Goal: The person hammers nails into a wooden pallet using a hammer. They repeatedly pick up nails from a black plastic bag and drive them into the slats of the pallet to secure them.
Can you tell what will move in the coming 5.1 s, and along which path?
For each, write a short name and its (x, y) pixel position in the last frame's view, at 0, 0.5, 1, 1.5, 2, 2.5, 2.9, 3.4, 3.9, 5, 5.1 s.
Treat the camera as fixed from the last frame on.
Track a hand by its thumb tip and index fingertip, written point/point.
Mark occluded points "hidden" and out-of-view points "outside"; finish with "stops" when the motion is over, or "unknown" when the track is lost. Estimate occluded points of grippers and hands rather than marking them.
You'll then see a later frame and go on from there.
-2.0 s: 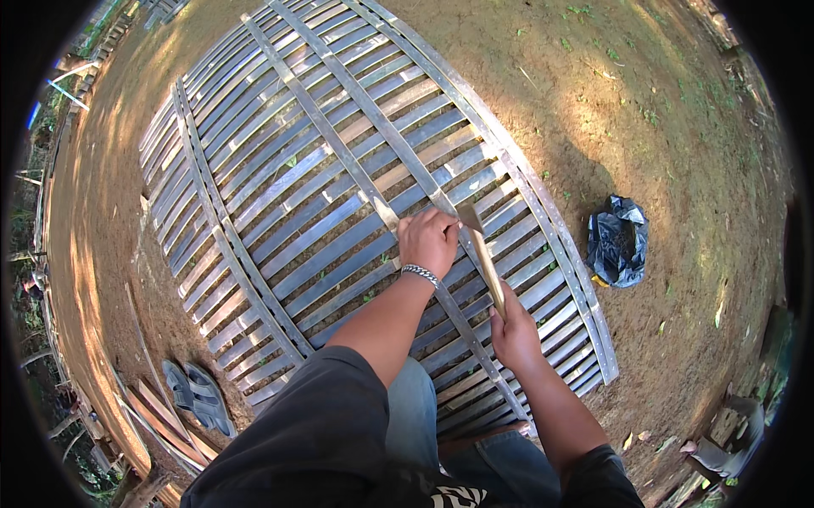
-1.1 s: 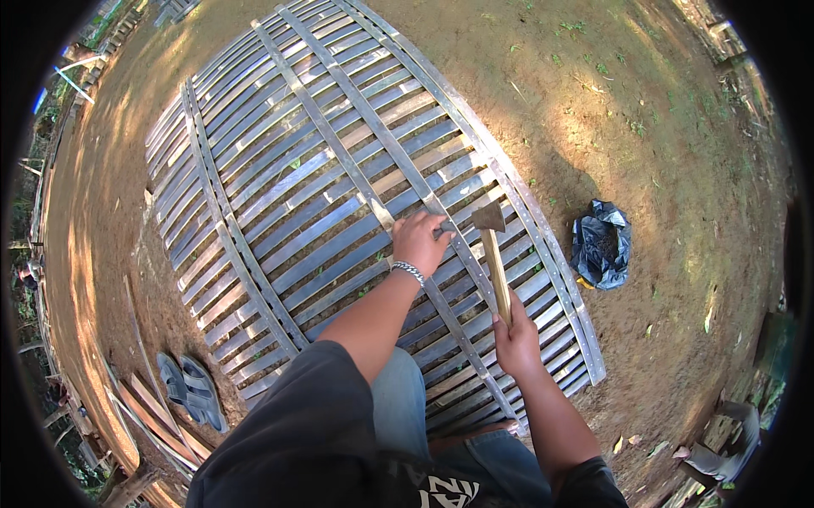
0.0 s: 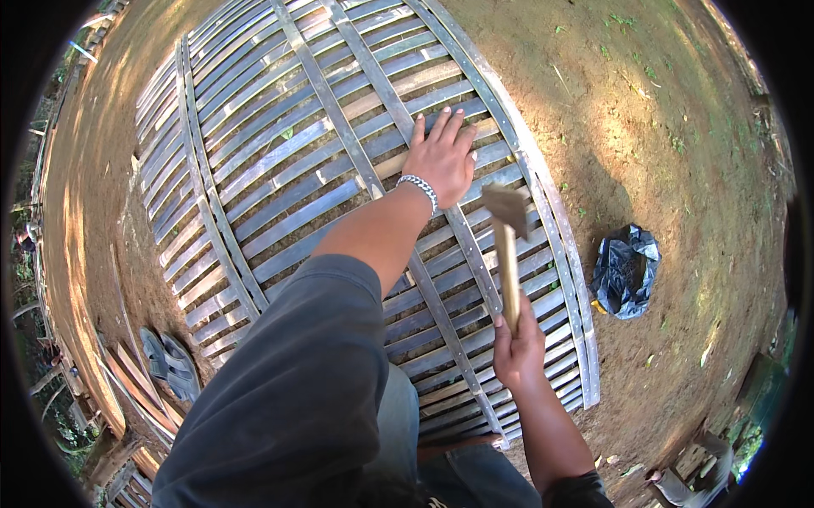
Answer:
hatchet with wooden handle: (506, 248) (519, 265) (503, 261) (524, 288) (497, 254) (556, 292) (477, 260) (537, 271) (491, 280) outside outside
left hand: (469, 154)/(471, 125) (469, 154)/(471, 126) (467, 155)/(469, 126) (468, 152)/(468, 125) (468, 152)/(469, 125) (467, 152)/(469, 123) (468, 152)/(470, 123) (469, 154)/(472, 124) (461, 146)/(467, 120) (419, 223)/(412, 184) (419, 216)/(408, 179)
right hand: (496, 322)/(511, 288) (493, 327)/(510, 296) (495, 323)/(510, 293) (492, 325)/(507, 296) (493, 319)/(508, 291) (490, 320)/(508, 292) (487, 321)/(505, 294) (491, 321)/(508, 292) (492, 338)/(505, 310) outside outside

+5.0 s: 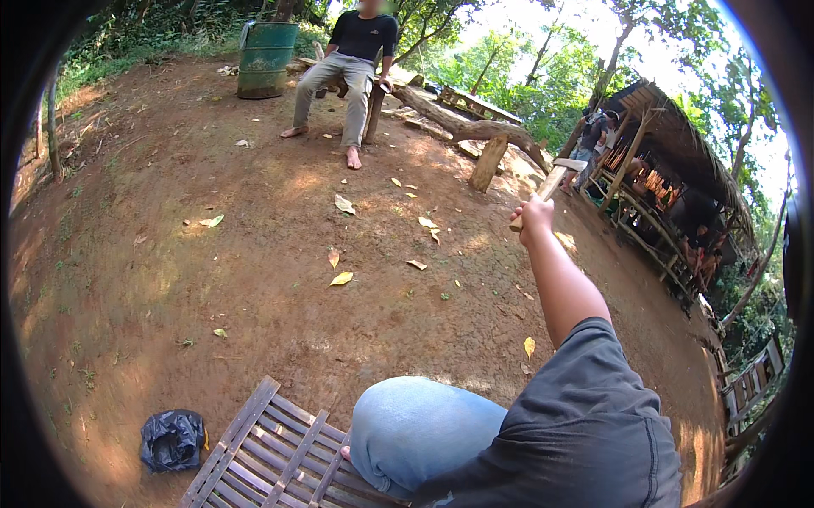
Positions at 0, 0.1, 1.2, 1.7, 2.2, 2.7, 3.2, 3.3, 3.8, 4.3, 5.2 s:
hatchet with wooden handle: (549, 187) (546, 178) (215, 420) (281, 351) (279, 352) (275, 350) (270, 355) (268, 358) (253, 382) (262, 398) outside
small metal nail: hidden hidden hidden hidden hidden hidden (229, 490) outside outside outside outside
left hand: outside outside outside (206, 468)/(202, 470) (192, 441)/(191, 438) (184, 430)/(184, 428) (227, 495)/(225, 498) outside outside outside outside
right hand: (530, 194)/(531, 198) (525, 189)/(526, 193) (270, 453)/(264, 446) (307, 360)/(304, 358) (317, 361)/(324, 367) (318, 360)/(315, 353) (318, 364)/(311, 360) (311, 367)/(304, 359) (300, 392)/(289, 381) (310, 412)/(321, 406) outside

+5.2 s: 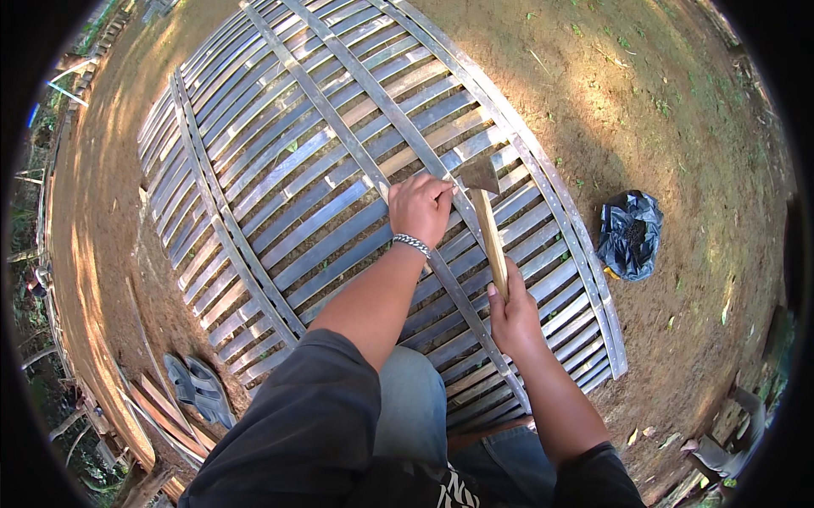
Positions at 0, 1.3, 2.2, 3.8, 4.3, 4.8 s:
hatchet with wooden handle: (487, 222) (484, 215) (502, 238) (479, 229) (531, 211) (561, 240)
left hand: (452, 191)/(448, 191) (451, 193)/(449, 194) (454, 124)/(448, 96) stops
right hand: (491, 292)/(502, 258) (493, 282)/(502, 248) (500, 304)/(513, 269) (488, 291)/(503, 258) (505, 284)/(521, 253) (498, 288)/(513, 261)

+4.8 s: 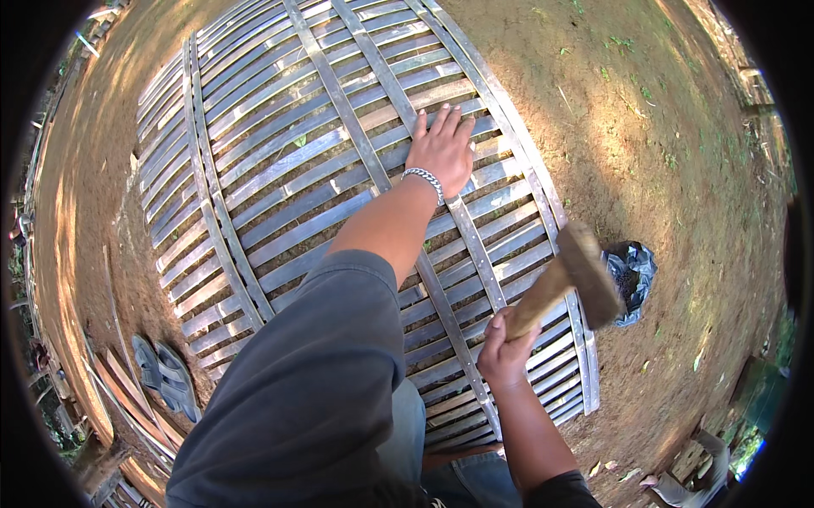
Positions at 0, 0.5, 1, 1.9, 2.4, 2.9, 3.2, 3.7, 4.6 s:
hatchet with wooden handle: (560, 279) (565, 415) (551, 456) (546, 443) (545, 430) (547, 370) (516, 359) (494, 315) (479, 217)
small metal nail: hidden hidden hidden hidden (439, 250) (423, 177) (443, 179) (449, 187) (450, 188)
left hand: (467, 145)/(468, 117) (469, 144)/(458, 111) (602, 265)/(603, 265) (619, 268)/(617, 262) (443, 254)/(440, 247) (421, 179)/(417, 172) (440, 182)/(436, 178) (444, 187)/(445, 173) (444, 191)/(439, 157)
right hand: (490, 318)/(509, 293) (558, 462)/(571, 440) (521, 484)/(533, 475) (520, 478)/(530, 467) (524, 472)/(538, 456) (534, 432)/(546, 405) (504, 426)/(516, 397) (476, 387)/(490, 359) (477, 288)/(491, 253)

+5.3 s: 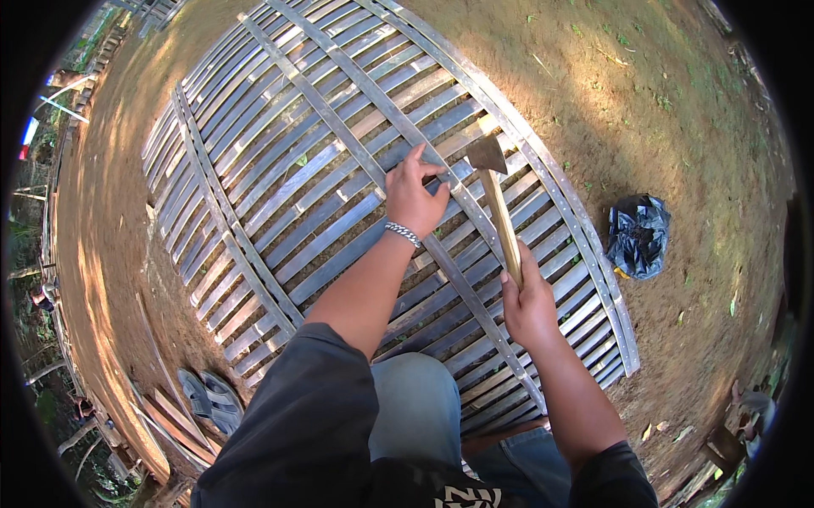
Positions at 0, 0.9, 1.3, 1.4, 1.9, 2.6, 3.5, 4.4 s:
hatchet with wooden handle: (495, 201) (560, 190) (587, 210) (475, 207) (497, 199) (494, 217) (592, 408) (586, 402)
left hand: (438, 176)/(421, 146) (441, 115)/(438, 86) (444, 112)/(439, 84) (443, 112)/(438, 85) (441, 114)/(437, 87) (442, 114)/(436, 87) (626, 229)/(624, 226) (625, 250)/(624, 244)
right hand: (503, 276)/(513, 238) (512, 269)/(528, 232) (509, 266)/(531, 228) (501, 271)/(512, 234) (503, 264)/(514, 230) (513, 288)/(521, 257) (568, 446)/(581, 435) (566, 441)/(576, 426)

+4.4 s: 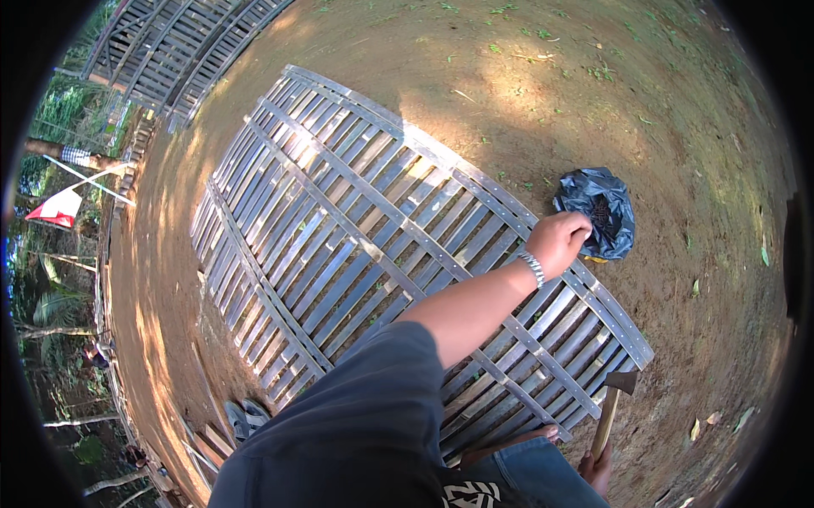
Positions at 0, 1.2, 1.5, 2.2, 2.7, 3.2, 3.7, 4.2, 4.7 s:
hatchet with wooden handle: (609, 410) (455, 262) (420, 213) (413, 213) (420, 195) (416, 208) (407, 208) (429, 180) (421, 204)
small metal nail: (589, 232) (370, 201) (368, 199) (366, 201) (367, 201) (368, 202) (356, 200) stops
left hand: (584, 234)/(584, 229) (398, 205)/(397, 207) (400, 204)/(399, 207) (398, 205)/(398, 207) (398, 205)/(398, 208) (399, 205)/(398, 209) (375, 186)/(366, 169) unknown
right hand: (590, 456)/(602, 438) (468, 321)/(475, 291) (440, 265)/(443, 236) (436, 263)/(437, 231) (436, 254)/(436, 220) (438, 259)/(438, 228) (431, 263)/(432, 229) (430, 253)/(434, 219) (440, 259)/(443, 231)

